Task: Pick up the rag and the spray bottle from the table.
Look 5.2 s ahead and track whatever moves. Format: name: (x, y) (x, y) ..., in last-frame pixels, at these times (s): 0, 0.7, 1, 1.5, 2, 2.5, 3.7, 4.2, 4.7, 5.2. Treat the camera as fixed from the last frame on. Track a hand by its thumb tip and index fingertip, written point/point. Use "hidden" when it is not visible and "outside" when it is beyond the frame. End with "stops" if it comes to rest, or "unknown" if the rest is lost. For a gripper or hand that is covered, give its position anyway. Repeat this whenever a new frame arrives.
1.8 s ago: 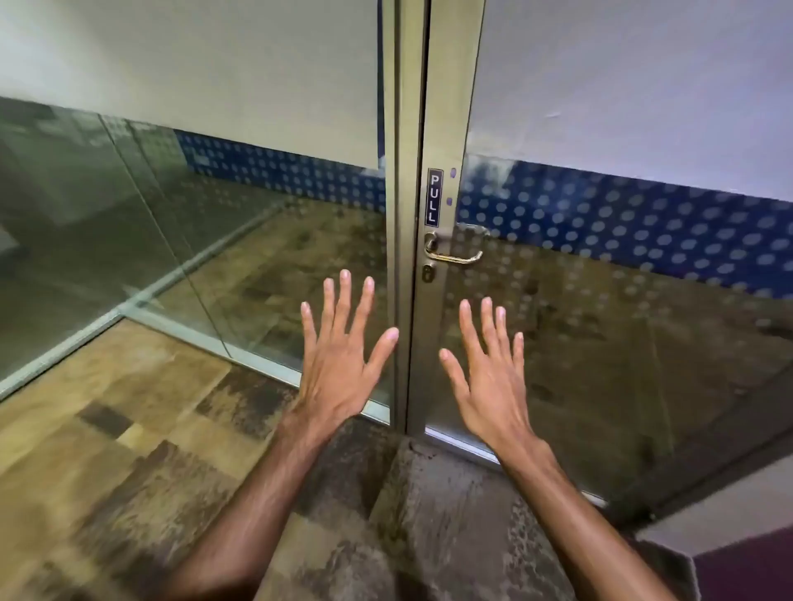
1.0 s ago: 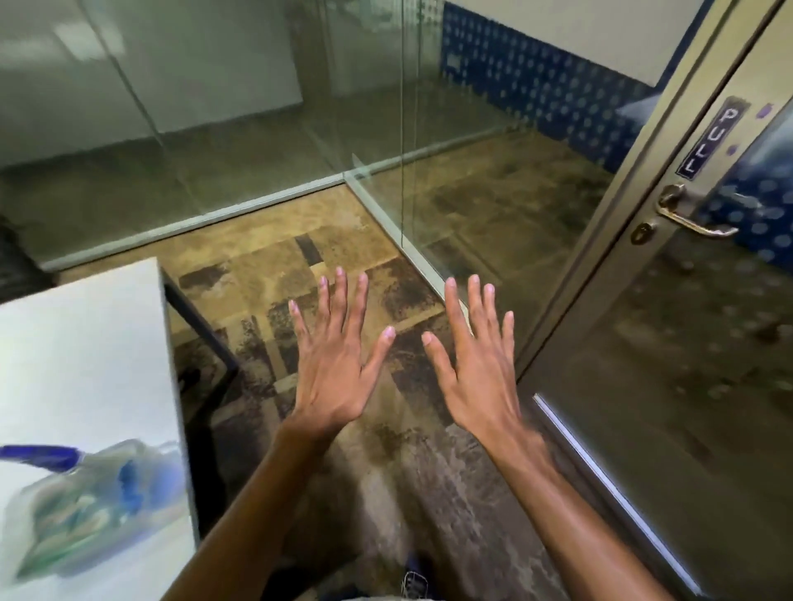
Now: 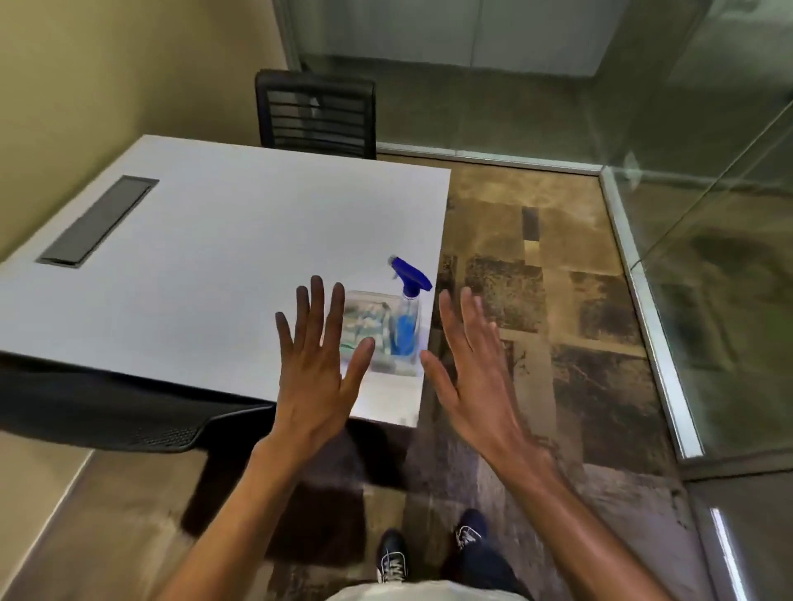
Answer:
striped rag with green trim: (364, 327) (364, 327) (364, 327) (364, 327) (364, 327) (364, 327) (348, 325) (326, 307) (310, 270) (311, 268)
left hand: (368, 340)/(335, 286) (328, 328)/(305, 293) (338, 327)/(317, 291) (352, 344)/(330, 288) (335, 322)/(326, 287) (333, 318)/(328, 288) (327, 308)/(324, 281) (309, 273)/(321, 286) (289, 262)/(293, 249) (278, 287)/(278, 261)
right hand: (428, 347)/(452, 292) (356, 342)/(359, 299) (356, 340)/(359, 303) (349, 336)/(359, 305) (364, 323)/(384, 305) (359, 317)/(378, 303) (351, 323)/(364, 307) (327, 301)/(332, 285) (319, 301)/(356, 290) (322, 271)/(331, 272)

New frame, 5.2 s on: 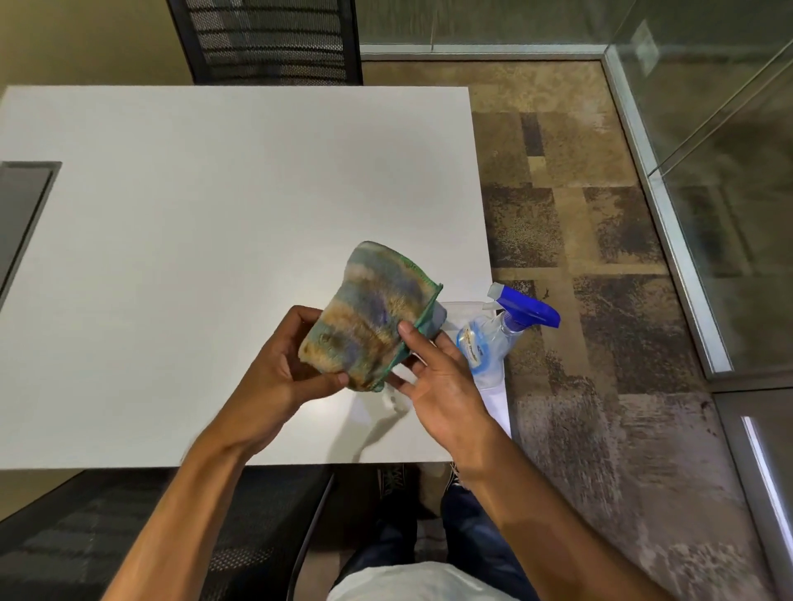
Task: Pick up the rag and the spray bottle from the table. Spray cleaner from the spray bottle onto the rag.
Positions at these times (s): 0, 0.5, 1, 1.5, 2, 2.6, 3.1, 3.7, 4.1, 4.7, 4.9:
striped rag with green trim: (372, 316) (381, 342) (371, 344) (370, 346) (373, 347) (363, 327) (364, 327) (362, 326) (354, 323) (348, 316) (348, 316)
spray bottle with blue trigger head: (499, 331) (499, 331) (499, 331) (501, 331) (500, 322) (500, 371) (453, 438) (435, 444) (440, 455) (446, 463) (454, 443)
left hand: (350, 380)/(334, 334) (341, 355)/(337, 309) (345, 365)/(335, 321) (350, 367)/(333, 323) (352, 369)/(334, 324) (345, 358)/(319, 315) (347, 362)/(320, 320) (345, 360)/(319, 319) (338, 355)/(312, 315) (336, 349)/(307, 308) (336, 349)/(307, 308)
right hand: (400, 328)/(399, 313) (406, 340)/(412, 310) (497, 386)/(498, 387) (495, 350)/(505, 297) (483, 296)/(478, 264) (463, 341)/(456, 323) (413, 383)/(417, 384) (395, 383)/(398, 373) (404, 397)/(405, 390) (413, 399)/(421, 391) (453, 395)/(472, 348)

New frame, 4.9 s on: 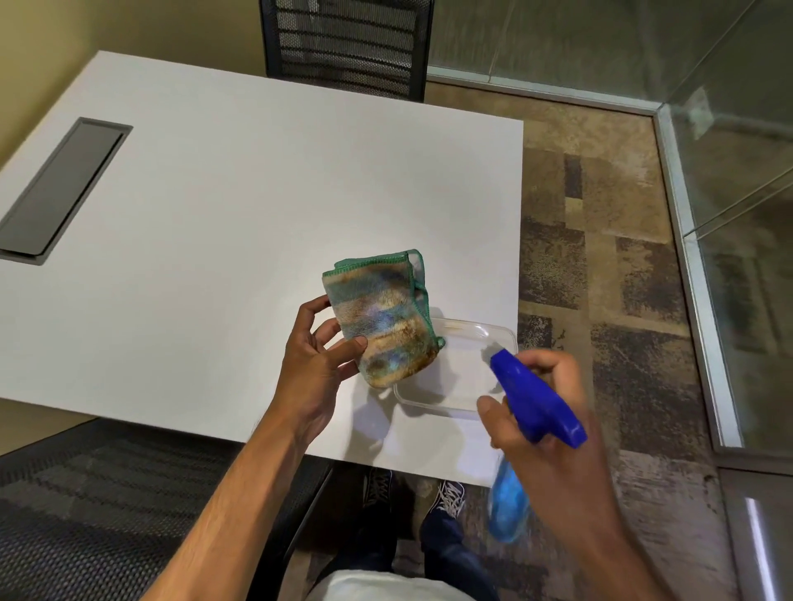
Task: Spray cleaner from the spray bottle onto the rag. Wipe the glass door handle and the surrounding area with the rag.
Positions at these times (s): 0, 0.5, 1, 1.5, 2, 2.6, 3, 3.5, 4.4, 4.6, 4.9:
striped rag with green trim: (380, 317) (372, 322) (377, 329) (386, 332) (395, 327) (439, 289) (572, 310) outside outside outside outside
spray bottle with blue trigger head: (523, 440) (544, 363) (536, 359) (551, 359) (583, 393) (583, 393) (583, 393) (583, 393) hidden hidden hidden
left hand: (365, 346)/(346, 302) (356, 351)/(336, 307) (361, 355)/(342, 312) (369, 358)/(351, 317) (377, 353)/(359, 311) (388, 315)/(383, 241) (505, 313)/(509, 233) outside outside outside outside
right hand: (483, 408)/(509, 367) (517, 354)/(538, 325) (508, 365)/(521, 326) (512, 365)/(526, 323) (528, 380)/(558, 304) (473, 285)/(461, 271) (592, 328)/(597, 284) outside outside outside outside

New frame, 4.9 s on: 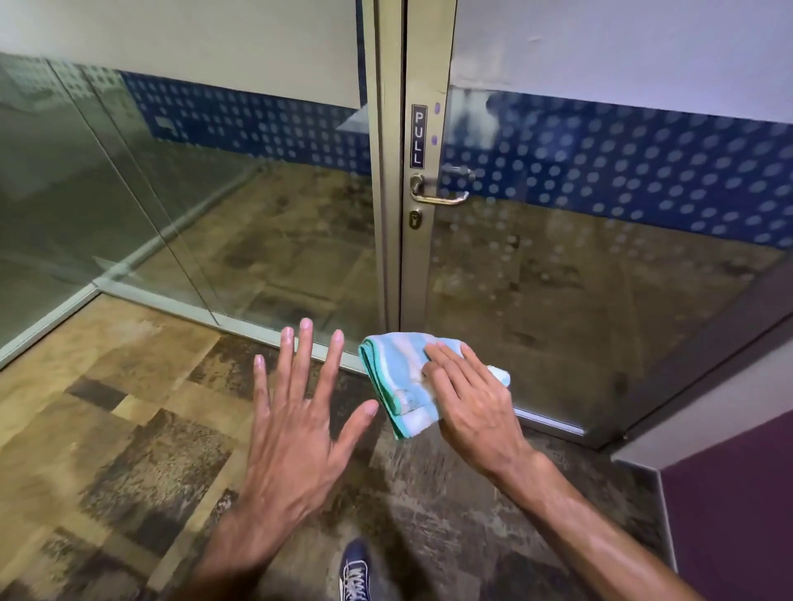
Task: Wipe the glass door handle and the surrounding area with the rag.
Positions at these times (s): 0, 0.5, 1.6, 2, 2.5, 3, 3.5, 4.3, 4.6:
striped rag with green trim: (418, 378) (383, 256) (437, 115) (434, 96) (432, 123) (427, 171) (440, 101) (427, 169) (430, 165)
left hand: (367, 401)/(334, 335) (338, 268)/(319, 220) (392, 150)/(381, 109) (395, 133)/(379, 91) (392, 128)/(376, 88) stops
right hand: (452, 374)/(433, 367) (404, 256)/(395, 251) (445, 129)/(457, 102) (442, 116)/(441, 88) (428, 133)/(428, 112) (421, 183)/(419, 163) (439, 115)/(440, 92) (422, 179)/(415, 164) (432, 176)/(423, 157)

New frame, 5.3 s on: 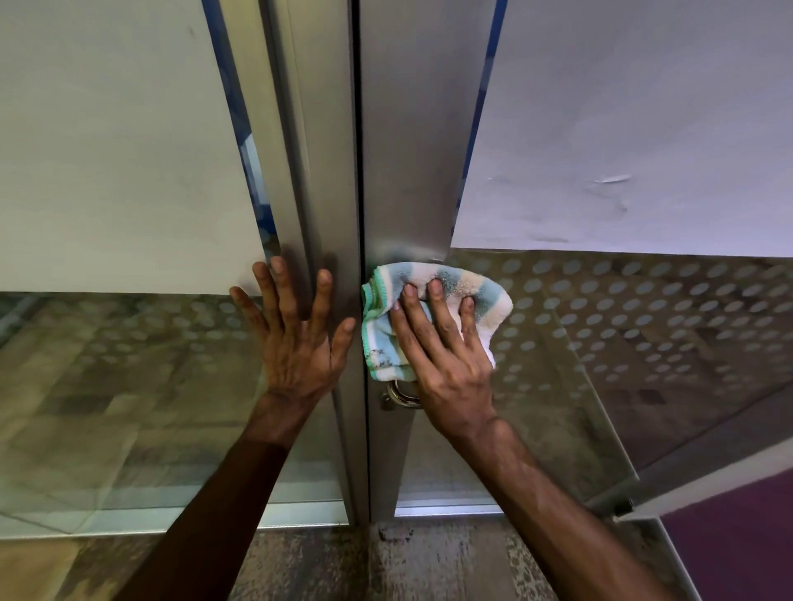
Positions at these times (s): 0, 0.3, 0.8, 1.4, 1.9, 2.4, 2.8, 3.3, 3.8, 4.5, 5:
striped rag with green trim: (431, 316) (422, 351) (418, 381) (429, 398) (406, 404) (414, 386) (432, 388) (457, 388) (472, 385) (508, 421) (471, 408)
left hand: (349, 311)/(318, 267) (351, 312)/(318, 265) (352, 315)/(317, 269) (353, 320)/(316, 273) (349, 325)/(314, 277) (352, 322)/(316, 274) (358, 325)/(324, 277) stops
right hand: (416, 335)/(409, 298) (421, 367)/(399, 334) (416, 401)/(388, 378) (467, 438)/(421, 389) (376, 395)/(386, 397) (419, 400)/(396, 383) (428, 403)/(410, 403) (456, 412)/(436, 416) (468, 411)/(453, 416) (507, 427)/(527, 397) (486, 366)/(486, 382)

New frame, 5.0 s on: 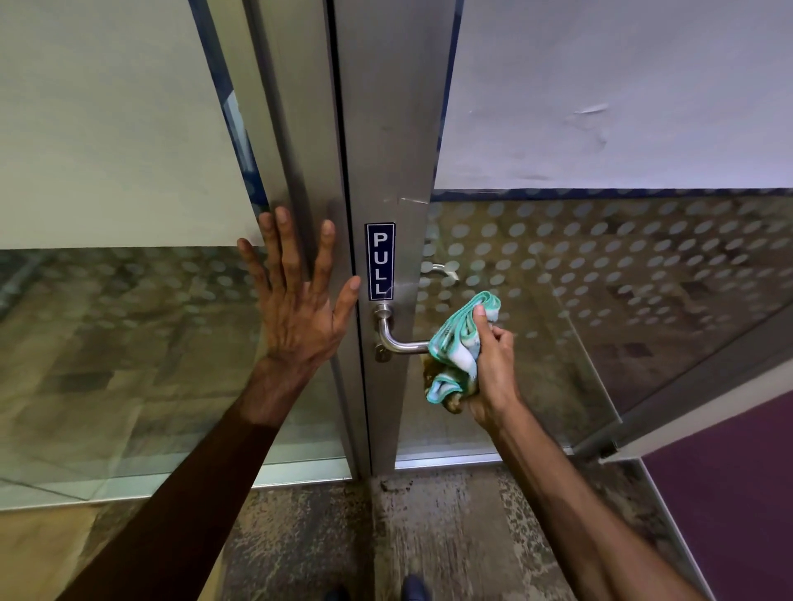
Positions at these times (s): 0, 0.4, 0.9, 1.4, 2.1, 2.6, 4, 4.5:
striped rag with green trim: (460, 351) (449, 349) (440, 346) (408, 351) (362, 387) (404, 324) (479, 330) (518, 333)
left hand: (353, 271)/(316, 220) (351, 270)/(314, 220) (346, 273)/(308, 222) (333, 282)/(301, 231) (333, 281)/(301, 228) (334, 282)/(302, 230) (340, 285)/(310, 235) (346, 285)/(317, 236)
right hand: (473, 310)/(474, 327) (449, 324)/(447, 324) (454, 324)/(455, 331) (418, 332)/(434, 346) (372, 360)/(382, 359) (385, 354)/(389, 304) (477, 353)/(452, 344) (520, 361)/(489, 350)

